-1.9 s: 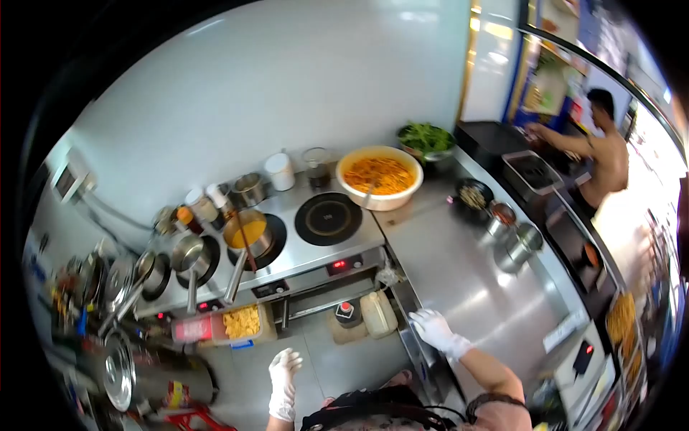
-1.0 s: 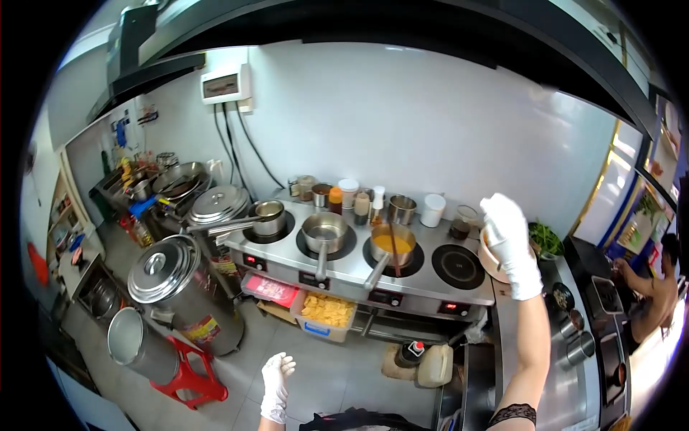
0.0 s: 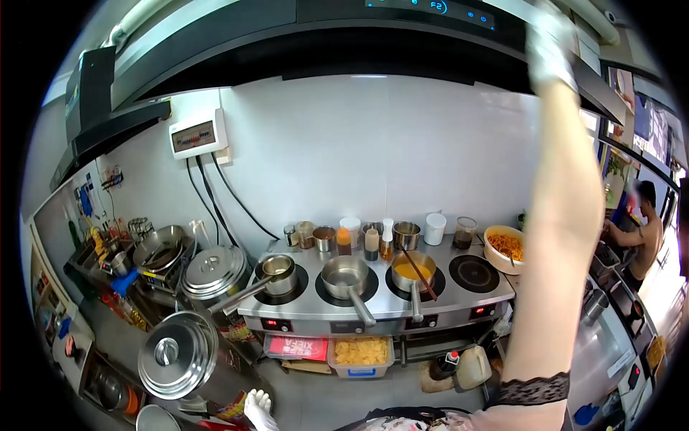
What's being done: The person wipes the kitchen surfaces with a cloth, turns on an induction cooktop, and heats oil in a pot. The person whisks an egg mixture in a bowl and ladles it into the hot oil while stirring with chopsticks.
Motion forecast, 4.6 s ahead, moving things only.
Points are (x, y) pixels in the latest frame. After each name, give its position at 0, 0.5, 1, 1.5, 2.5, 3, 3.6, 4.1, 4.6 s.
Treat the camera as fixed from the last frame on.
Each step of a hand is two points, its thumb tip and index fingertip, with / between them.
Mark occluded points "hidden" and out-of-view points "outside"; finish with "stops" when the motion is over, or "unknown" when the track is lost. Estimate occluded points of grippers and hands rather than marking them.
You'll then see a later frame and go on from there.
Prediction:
left hand: (247, 394)/(253, 390) (269, 382)/(276, 380) (276, 372)/(283, 370) (271, 379)/(276, 379) (364, 348)/(369, 352) (409, 338)/(409, 343) (451, 379)/(452, 382) outside outside
right hand: (537, 8)/(540, 16) (342, 199)/(322, 166) (534, 6)/(536, 10) (308, 388)/(300, 380) (457, 370)/(459, 368) (498, 380)/(499, 383) outside outside outside

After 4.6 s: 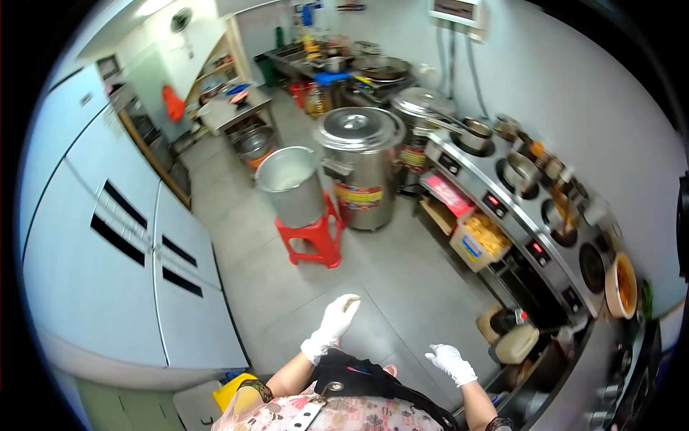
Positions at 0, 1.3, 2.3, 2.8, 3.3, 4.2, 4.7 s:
left hand: (359, 304)/(358, 300) (183, 203)/(186, 204) (247, 110)/(248, 111) (284, 93)/(285, 95) (296, 83)/(296, 84) (271, 82)/(269, 84) (258, 84)/(254, 82)
right hand: (427, 356)/(433, 347) (224, 186)/(228, 185) (270, 117)/(276, 119) (292, 99)/(296, 102) (312, 90)/(317, 93) (298, 63)/(301, 64) (270, 76)/(270, 78)

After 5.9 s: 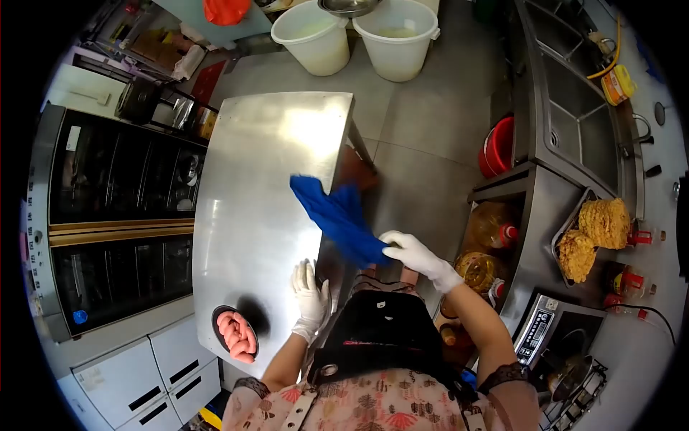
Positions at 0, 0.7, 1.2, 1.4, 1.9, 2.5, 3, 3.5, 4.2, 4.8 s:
blue cleaning cloth: (340, 219) (433, 246) (440, 237) (440, 235) (437, 234) (450, 236) (496, 286) (518, 394) (522, 369) (524, 347)
brown cutting board: (353, 172) (353, 172) (347, 171) (345, 172) (359, 153) (359, 154) (368, 156) hidden hidden hidden
left hand: (327, 283)/(313, 264) (328, 187)/(319, 192) (337, 180)/(328, 183) (340, 180)/(326, 182) (366, 152)/(347, 150) (366, 161)/(351, 159) (422, 176)/(407, 162) (539, 276)/(540, 274) (562, 302)/(554, 298) (570, 296)/(558, 294)
right hand: (385, 250)/(381, 245) (449, 257)/(444, 255) (446, 248)/(442, 246) (448, 246)/(444, 246) (448, 243)/(443, 242) (457, 242)/(453, 241) (505, 303)/(502, 297) (519, 410)/(521, 410) (543, 349)/(548, 362) (523, 365)/(532, 373)

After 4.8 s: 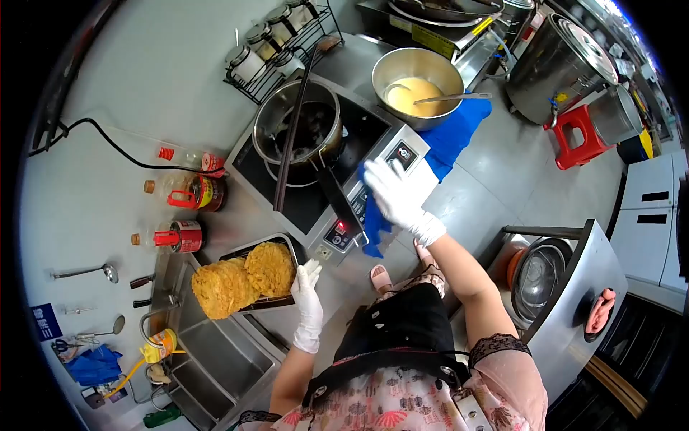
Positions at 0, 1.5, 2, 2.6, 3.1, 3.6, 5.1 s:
blue cleaning cloth: (374, 221) (569, 314) (569, 314) (569, 314) (569, 314) (569, 314) (394, 205)
left hand: (297, 268)/(311, 261) (352, 272)/(359, 272) (314, 263)/(315, 260) (308, 251)/(316, 249) (307, 250)/(314, 245) (305, 258)/(309, 253) (351, 301)/(357, 297)
right hand: (379, 195)/(368, 176) (415, 160)/(428, 140) (407, 153)/(417, 138) (405, 142)/(412, 134) (404, 139)/(412, 133) (433, 153)/(438, 140) (410, 216)/(402, 196)

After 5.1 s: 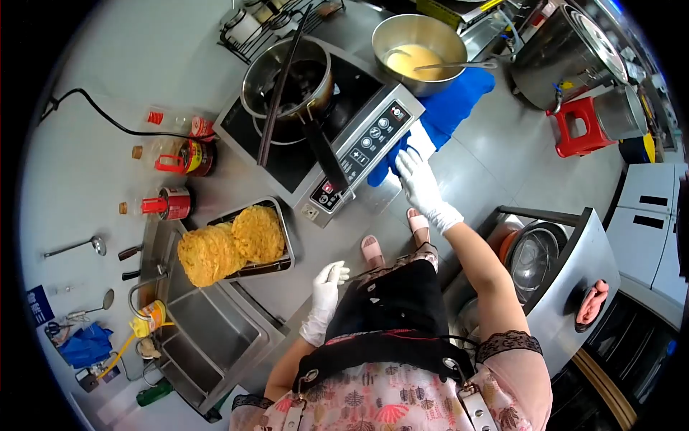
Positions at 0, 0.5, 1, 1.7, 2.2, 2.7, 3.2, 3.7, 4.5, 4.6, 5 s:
blue cleaning cloth: (388, 164) (368, 258) (543, 337) (550, 333) stops
steel saucepan with black handle: (286, 82) (286, 82) (284, 86) (280, 93) stops
left hand: (337, 267)/(344, 264) (324, 228)/(332, 220) (306, 183)/(313, 177) (242, 214)/(250, 203) (260, 247)/(267, 238) (273, 245)/(281, 237) (271, 248)/(278, 240) (271, 247)/(279, 238) (274, 249)/(282, 241) stops
right hand: (404, 181)/(397, 159) (393, 263)/(378, 254) (555, 330)/(560, 323) (381, 125)/(387, 115) (397, 122)/(406, 128) (405, 144)/(407, 132) (368, 176)/(351, 159) (372, 177)/(358, 163) stops

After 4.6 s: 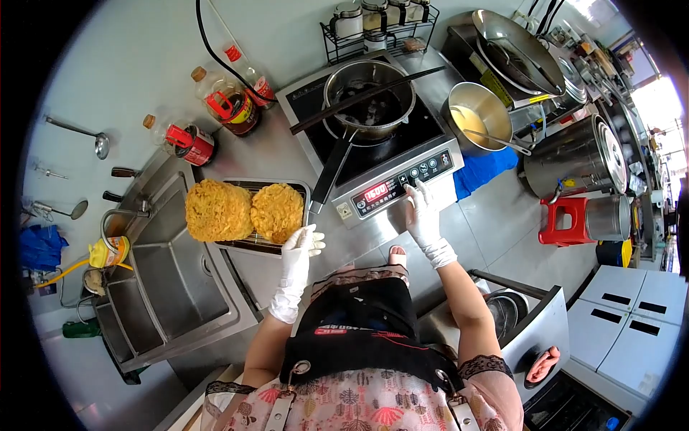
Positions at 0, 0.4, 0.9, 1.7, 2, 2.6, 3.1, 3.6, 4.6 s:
blue cleaning cloth: (506, 378) (506, 378) (506, 378) (444, 192) (445, 168) (329, 252) (527, 357) (496, 402) hidden
left hand: (308, 231)/(316, 227) (307, 235)/(314, 231) (383, 265)/(386, 265) (363, 254)/(367, 253) (347, 263)/(352, 261) (317, 277)/(322, 275) (354, 267)/(358, 266) (337, 253)/(340, 256) (360, 97)/(351, 91)
right hand: (412, 203)/(409, 187) (411, 205)/(410, 189) (515, 329)/(514, 327) (469, 199)/(474, 185) (457, 177)/(465, 163) (342, 270)/(335, 263) (529, 363)/(536, 356) (518, 363)/(530, 362) (544, 141)/(542, 130)

